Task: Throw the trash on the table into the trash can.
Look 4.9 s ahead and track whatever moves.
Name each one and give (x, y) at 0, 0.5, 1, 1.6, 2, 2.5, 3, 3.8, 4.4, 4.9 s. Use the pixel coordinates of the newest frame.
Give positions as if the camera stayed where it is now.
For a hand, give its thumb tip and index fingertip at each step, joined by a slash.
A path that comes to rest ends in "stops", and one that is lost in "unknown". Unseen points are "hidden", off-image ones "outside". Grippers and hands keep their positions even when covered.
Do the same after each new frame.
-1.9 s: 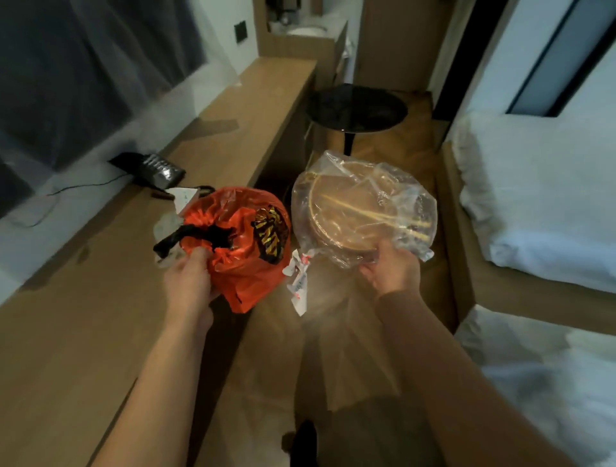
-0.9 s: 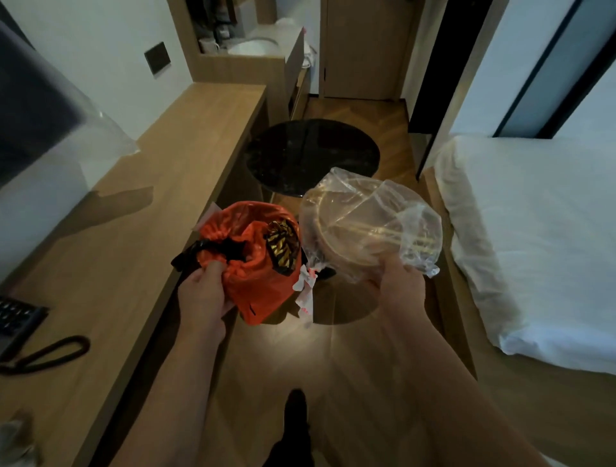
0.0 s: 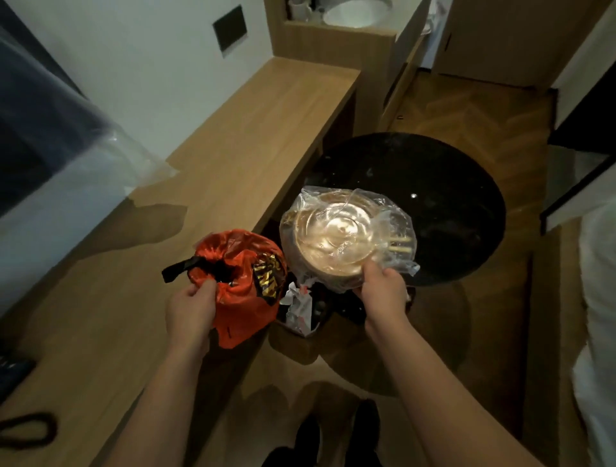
orange plastic takeout bag: (241, 284) (247, 310) (273, 301) (271, 309) (270, 305) (300, 302) (297, 316) (290, 303) stops
takeout bowl in clear plastic bag: (345, 237) (292, 273) (305, 285) (299, 309) (293, 314) (299, 325) hidden hidden hidden hidden
left hand: (215, 279)/(219, 292) (236, 308)/(230, 323) (267, 303)/(267, 310) (258, 307)/(258, 316) (255, 303)/(256, 313) (287, 292)/(287, 290) (290, 293)/(292, 292) (319, 314)/(317, 307) (314, 308)/(313, 299) (310, 313)/(309, 312)
right hand: (365, 259)/(360, 261) (313, 285)/(312, 294) (321, 282)/(321, 290) (304, 300)/(309, 295) (303, 313)/(306, 310) (324, 311)/(327, 304) (318, 310)/(318, 299) (326, 307)/(329, 301) (326, 305)/(328, 293) (325, 303)/(326, 291)

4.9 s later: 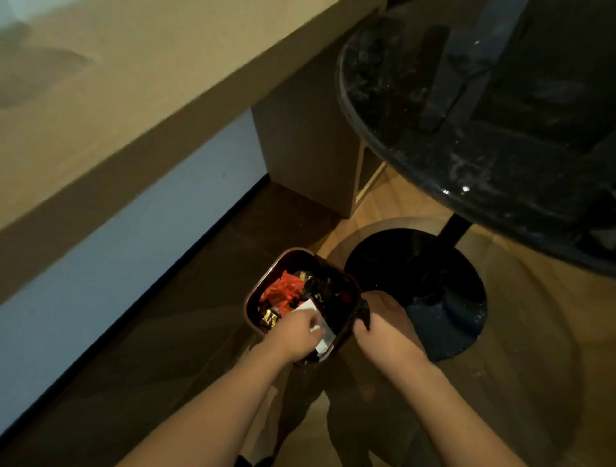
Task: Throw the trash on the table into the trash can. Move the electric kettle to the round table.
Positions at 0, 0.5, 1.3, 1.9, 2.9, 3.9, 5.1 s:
left hand: (321, 326)/(319, 323) (331, 313)/(320, 341) unknown
right hand: (356, 314)/(359, 289) (355, 337)/(353, 313) unknown

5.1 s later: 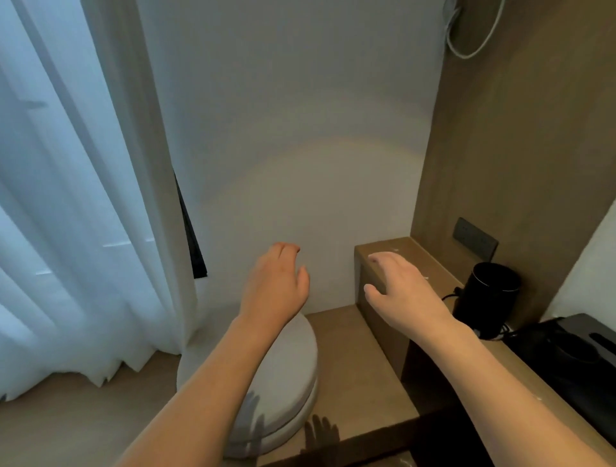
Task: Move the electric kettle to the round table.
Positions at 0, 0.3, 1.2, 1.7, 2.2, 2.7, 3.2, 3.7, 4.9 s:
black electric kettle: (487, 299) (487, 299) (487, 299) (483, 295) (489, 297) (533, 306) (530, 312) (557, 303) (595, 338)
left hand: (299, 266)/(293, 252) (318, 216)/(312, 206) (429, 247)/(434, 238) (441, 276)/(445, 270) (439, 288)/(443, 287) (476, 312)/(467, 304) (473, 332)/(466, 316) (471, 337)/(470, 313) (468, 337)/(494, 328)
right hand: (367, 280)/(370, 250) (367, 230)/(371, 208) (462, 258)/(479, 245) (484, 289)/(497, 292) (489, 287)/(494, 293) (534, 295)/(538, 302) (531, 301)/(536, 309) (549, 296)/(548, 302) (575, 317)/(577, 338)

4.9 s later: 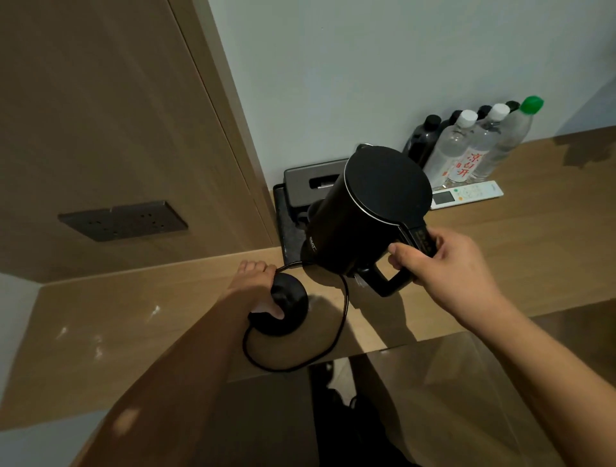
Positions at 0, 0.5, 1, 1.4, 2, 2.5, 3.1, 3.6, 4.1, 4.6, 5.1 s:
black electric kettle: (366, 214) (349, 214) (425, 211) outside hidden hidden outside outside outside outside outside
round black kettle base with cord: (278, 304) (268, 302) (299, 275) (574, 327) outside outside outside outside outside outside outside
left hand: (284, 314)/(274, 268) (275, 306)/(256, 271) (320, 278)/(296, 223) (587, 336)/(549, 259) outside outside outside outside outside outside outside
right hand: (388, 244)/(398, 254) (372, 241)/(384, 254) (478, 222)/(479, 230) outside unknown

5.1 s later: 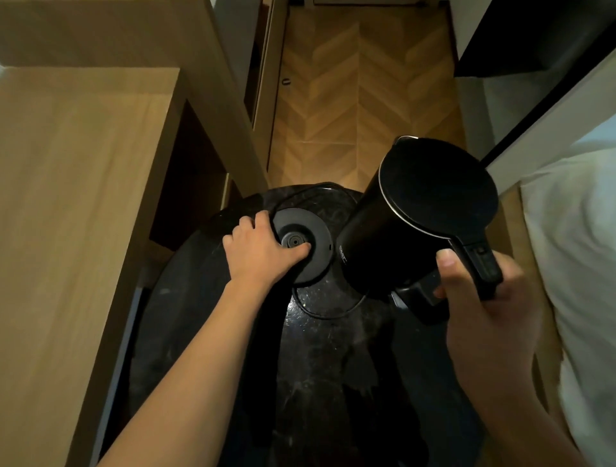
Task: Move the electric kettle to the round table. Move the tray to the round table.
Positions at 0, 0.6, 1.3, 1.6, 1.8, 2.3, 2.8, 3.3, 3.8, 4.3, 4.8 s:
black electric kettle: (412, 218) (391, 205) (316, 171) (302, 177) (299, 183) (308, 184) (296, 187) (296, 187) hidden hidden hidden
round black kettle base with cord: (295, 245) (295, 225) (285, 250) (285, 250) (285, 250) (285, 250) hidden hidden hidden hidden hidden
left hand: (308, 241)/(265, 216) (290, 214)/(252, 202) (265, 233)/(264, 194) (279, 254)/(268, 210) (291, 256)/(270, 213) (295, 261)/(266, 213) (238, 297)/(203, 270) outside unknown
right hand: (450, 248)/(448, 278) (408, 222)/(410, 245) (311, 181)/(324, 202) (293, 195)/(306, 206) (290, 206)/(302, 210) (301, 219)/(313, 221) (285, 297)/(294, 232) outside unknown

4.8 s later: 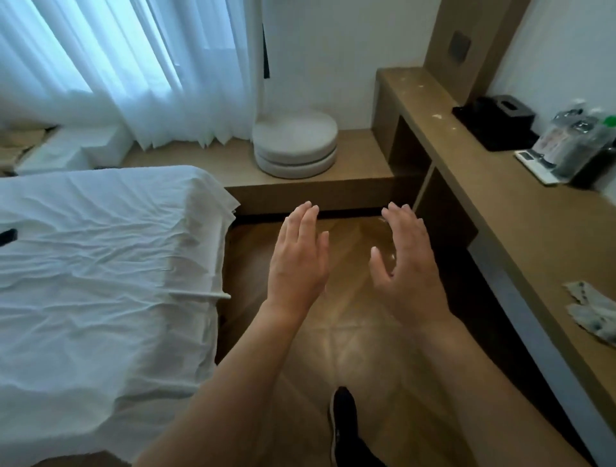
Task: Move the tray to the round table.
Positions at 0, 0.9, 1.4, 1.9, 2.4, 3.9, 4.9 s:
black tray with tissue box, cup and ashtray: (496, 125) (496, 125) (496, 125) (496, 125) (496, 125) (493, 141) (475, 158)
left hand: (322, 233)/(314, 210) (304, 73)/(297, 59) (302, 43)/(298, 37) (305, 19)/(302, 14) (340, 11)/(343, 10) (460, 94)/(458, 100) (460, 102)/(454, 114)
right hand: (374, 250)/(385, 210) (331, 84)/(337, 58) (326, 50)/(332, 31) (326, 20)/(331, 6) (354, 15)/(363, 3) (495, 117)/(504, 127) (509, 132)/(498, 150)

